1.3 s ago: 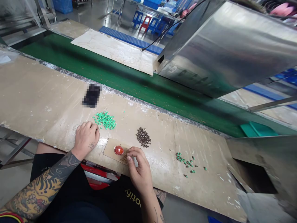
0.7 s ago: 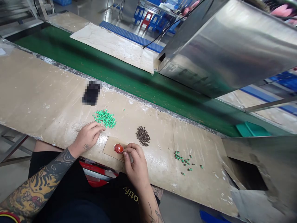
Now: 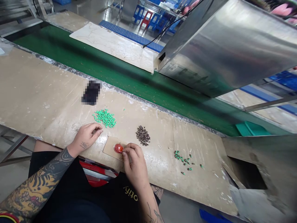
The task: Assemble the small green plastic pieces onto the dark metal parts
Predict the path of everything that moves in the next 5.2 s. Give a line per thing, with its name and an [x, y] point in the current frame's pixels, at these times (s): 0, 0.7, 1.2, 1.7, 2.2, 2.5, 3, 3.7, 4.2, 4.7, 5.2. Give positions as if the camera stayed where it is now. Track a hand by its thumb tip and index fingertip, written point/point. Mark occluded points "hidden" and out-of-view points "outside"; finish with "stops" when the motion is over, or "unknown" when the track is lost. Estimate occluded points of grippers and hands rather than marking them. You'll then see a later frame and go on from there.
small green plastic piece: hidden hidden hidden [100, 160] [113, 174] [114, 177] [116, 182] [115, 184] hidden hidden hidden
small dark metal part: [123, 151] [124, 152] [129, 158] [128, 161] [120, 180] [120, 180] [118, 183] [116, 186] hidden hidden hidden
left hand: [101, 130]/[101, 129] [102, 132]/[100, 133] [106, 152]/[101, 154] [100, 161]/[99, 159] [115, 174]/[110, 173] [114, 178]/[113, 179] [113, 180]/[114, 185] [110, 181]/[114, 188] [112, 181]/[120, 192] [99, 137]/[99, 136] [98, 139]/[100, 139]
right hand: [125, 153]/[122, 152] [128, 153]/[125, 152] [132, 159]/[130, 159] [130, 161]/[127, 161] [123, 180]/[122, 182] [123, 180]/[121, 182] [122, 184]/[120, 186] [118, 185]/[117, 189] [120, 185]/[119, 189] [172, 161]/[173, 157] [152, 142]/[150, 143]

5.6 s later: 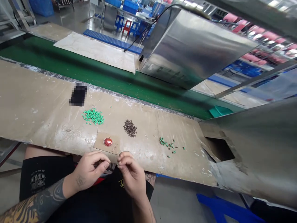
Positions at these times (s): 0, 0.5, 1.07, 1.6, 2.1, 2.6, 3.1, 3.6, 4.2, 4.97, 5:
small dark metal part: [118, 164] [110, 167] [110, 168] [109, 167] [109, 162] [119, 146] [113, 143] [112, 143] [113, 144] [121, 142] [120, 142]
left hand: [108, 162]/[109, 166] [111, 166]/[109, 169] [110, 166]/[107, 172] [109, 165]/[106, 170] [111, 163]/[107, 167] [87, 124]/[88, 124] [97, 139]/[99, 139] [94, 137]/[95, 138] [97, 140]/[98, 139] stops
right hand: [121, 162]/[119, 166] [111, 167]/[108, 168] [113, 170]/[109, 171] [112, 167]/[108, 168] [111, 162]/[110, 165] [121, 146]/[119, 148] [116, 143]/[113, 144] [116, 143]/[113, 144] [116, 143]/[112, 145] [122, 142]/[121, 144] [123, 142]/[122, 144]

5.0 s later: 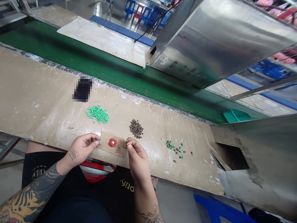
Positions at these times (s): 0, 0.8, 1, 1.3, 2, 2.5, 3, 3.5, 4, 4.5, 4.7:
small dark metal part: [126, 144] [117, 142] [117, 142] [117, 143] [125, 145] [116, 162] [114, 168] [112, 171] [114, 164] [118, 146] [118, 146]
left hand: [100, 142]/[101, 141] [98, 141]/[100, 140] [99, 141]/[100, 140] [98, 141]/[100, 140] [98, 141]/[99, 140] [111, 165]/[107, 166] [114, 167]/[111, 173] [111, 168]/[111, 175] [110, 161]/[111, 162] [94, 137]/[96, 140] [93, 135]/[96, 135]
right hand: [128, 144]/[127, 147] [121, 142]/[118, 143] [120, 142]/[117, 143] [120, 142]/[116, 143] [127, 143]/[126, 145] [119, 161]/[119, 163] [115, 169]/[112, 167] [117, 167]/[113, 171] [119, 163]/[115, 163] [121, 146]/[117, 147] [122, 145]/[118, 146]

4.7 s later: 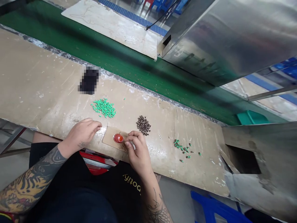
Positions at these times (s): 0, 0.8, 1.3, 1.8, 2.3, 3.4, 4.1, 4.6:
small dark metal part: [124, 142] [124, 140] [122, 141] [122, 141] [128, 140] [137, 180] [134, 184] hidden
small green plastic piece: hidden hidden hidden [101, 141] [100, 142] [130, 179] [131, 183] [132, 185]
left hand: [98, 128]/[101, 129] [96, 126]/[97, 128] [101, 137]/[101, 138] [101, 142]/[100, 142] [101, 143]/[99, 144] [126, 176]/[130, 182] [128, 180]/[131, 186] [128, 182]/[133, 192]
right hand: [128, 141]/[124, 142] [129, 141]/[124, 141] [126, 141]/[122, 143] [126, 140]/[123, 142] [132, 139]/[128, 140] [141, 181]/[137, 181] [136, 182]/[134, 184] [135, 183]/[134, 189]

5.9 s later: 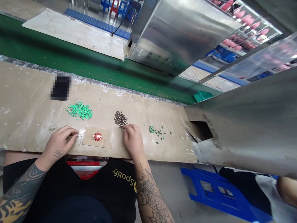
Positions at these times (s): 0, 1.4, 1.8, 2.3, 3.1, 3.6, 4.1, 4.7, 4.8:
small dark metal part: [122, 127] [100, 164] [101, 164] [100, 162] [99, 161] [100, 161] [103, 141] [100, 140] [103, 142]
left hand: [76, 134]/[77, 134] [98, 161]/[99, 166] [97, 162]/[100, 166] [98, 160]/[99, 166] [96, 160]/[97, 164] [96, 156]/[97, 161] [79, 121]/[80, 122] [75, 120]/[78, 120] [75, 123]/[78, 122]
right hand: [126, 130]/[122, 128] [103, 164]/[96, 163] [104, 163]/[99, 165] [102, 161]/[99, 162] [101, 160]/[99, 161] [105, 161]/[103, 163] [106, 141]/[104, 142] stops

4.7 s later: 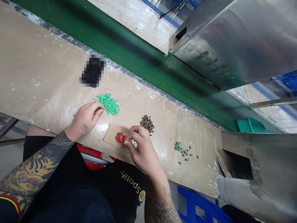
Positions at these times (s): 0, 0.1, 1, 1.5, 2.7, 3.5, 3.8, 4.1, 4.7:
small dark metal part: [124, 141] [129, 145] [127, 151] [132, 183] hidden hidden hidden hidden hidden
small green plastic piece: hidden hidden [108, 151] [122, 175] hidden hidden hidden hidden hidden
left hand: [101, 110]/[103, 111] [102, 114]/[104, 114] [108, 150]/[106, 150] [125, 174]/[122, 176] [122, 187]/[125, 201] [103, 122]/[103, 122] [102, 120]/[102, 121] [101, 120]/[102, 121] [126, 173]/[126, 176]
right hand: [127, 141]/[126, 143] [131, 144]/[130, 147] [130, 151]/[128, 152] [134, 184]/[134, 183] [125, 186]/[127, 199] [152, 137]/[149, 134] [146, 133]/[142, 132] [145, 131]/[141, 132] [128, 173]/[127, 179]

